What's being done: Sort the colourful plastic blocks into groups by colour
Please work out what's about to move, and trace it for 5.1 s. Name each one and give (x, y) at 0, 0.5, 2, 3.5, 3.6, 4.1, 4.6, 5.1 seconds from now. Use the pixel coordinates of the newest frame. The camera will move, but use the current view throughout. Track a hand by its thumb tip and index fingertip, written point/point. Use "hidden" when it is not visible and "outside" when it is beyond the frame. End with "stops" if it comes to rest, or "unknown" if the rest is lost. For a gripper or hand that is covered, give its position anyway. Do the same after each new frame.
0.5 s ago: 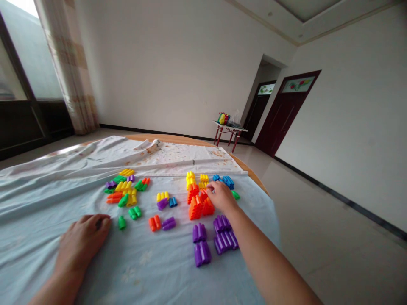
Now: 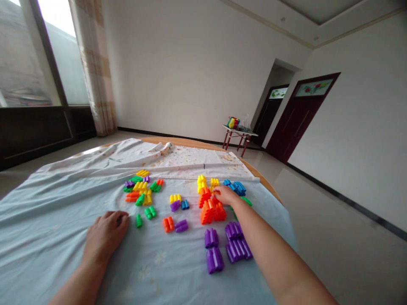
wide orange plastic block: (132, 197) (132, 197) (132, 197) (125, 208) (126, 217) (133, 256) (147, 240) (210, 185)
right hand: (214, 195)/(211, 192) (218, 196)/(215, 193) (212, 196)/(210, 200) (117, 216)/(126, 206) (118, 227)/(127, 215) (125, 274)/(131, 250) (149, 252)/(146, 231) (213, 191)/(206, 181)

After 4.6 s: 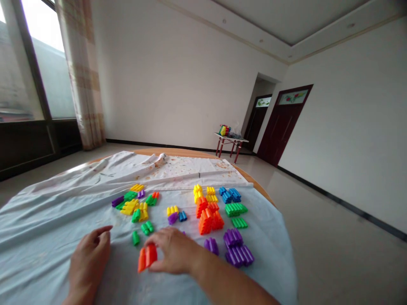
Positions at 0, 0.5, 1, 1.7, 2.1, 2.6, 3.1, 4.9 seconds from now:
wide orange plastic block: (148, 257) (208, 194) (204, 200) stops
small orange plastic block: (168, 236) (168, 236) (168, 236) (165, 242) (160, 258) (160, 263) (220, 194) (214, 205)
purple plastic block: (181, 237) (181, 237) (181, 237) (181, 237) (181, 237) (181, 237) (181, 237) (168, 267)
right hand: (151, 269)/(146, 247) (210, 200)/(203, 191) (209, 204)/(202, 193) (167, 244)/(160, 243) (149, 268)/(164, 255) (166, 271)/(159, 261) (221, 199)/(219, 193) (167, 279)/(165, 263)

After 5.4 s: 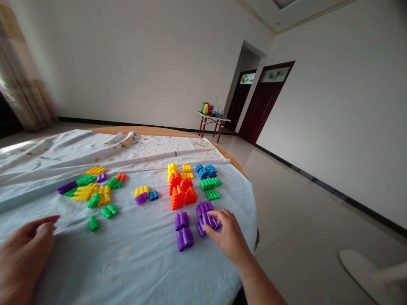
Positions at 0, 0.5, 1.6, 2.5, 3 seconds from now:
small purple plastic block: (142, 198) (142, 198) (116, 236) (216, 211) (214, 221)
right hand: (207, 226)/(208, 216) (204, 222)/(204, 213) (118, 242)/(113, 235) (224, 217)/(214, 203) (226, 214)/(212, 203)

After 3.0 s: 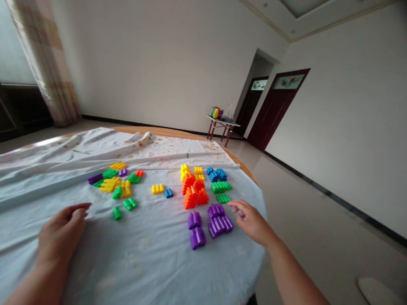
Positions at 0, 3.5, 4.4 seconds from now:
right hand: (239, 217)/(225, 205) (200, 165)/(196, 160) (85, 185)/(102, 170)

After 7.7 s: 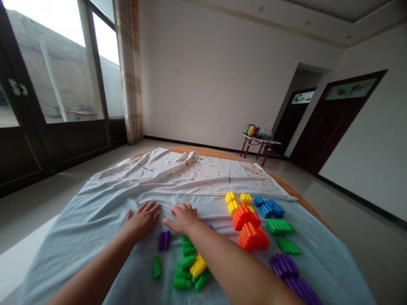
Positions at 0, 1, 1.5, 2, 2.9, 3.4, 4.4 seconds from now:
small green plastic block: hidden (203, 248) (243, 271) stops
long orange plastic block: (176, 211) (189, 256) (226, 279) (226, 279) (226, 279) (210, 256) (200, 253)
long purple plastic block: (164, 241) (188, 270) (189, 273) (191, 277) (191, 283) stops
yellow plastic block: hidden (229, 275) (229, 275) (229, 275) (223, 272) (221, 267) (221, 265)
long green plastic block: (188, 246) (200, 264) (202, 271) stops
green two-peg block: (182, 280) (182, 280) (186, 292) outside outside stops
left hand: (157, 214)/(161, 207) (174, 222)/(178, 212) (137, 242)/(143, 231) (146, 239)/(147, 229) (174, 242)/(174, 245) (199, 239)/(193, 240) (168, 240)/(168, 235)
right hand: (164, 221)/(172, 215) (191, 247)/(196, 236) (150, 291)/(152, 275) outside/(182, 291) (228, 288)/(221, 265) (225, 285)/(217, 263) (228, 259)/(218, 242)

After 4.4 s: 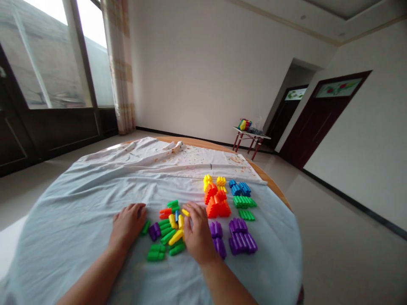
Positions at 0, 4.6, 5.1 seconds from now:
small green plastic block: (173, 205) (260, 201) (260, 205)
right hand: (188, 218)/(182, 207) (264, 207)/(257, 194) (191, 233)/(183, 222)

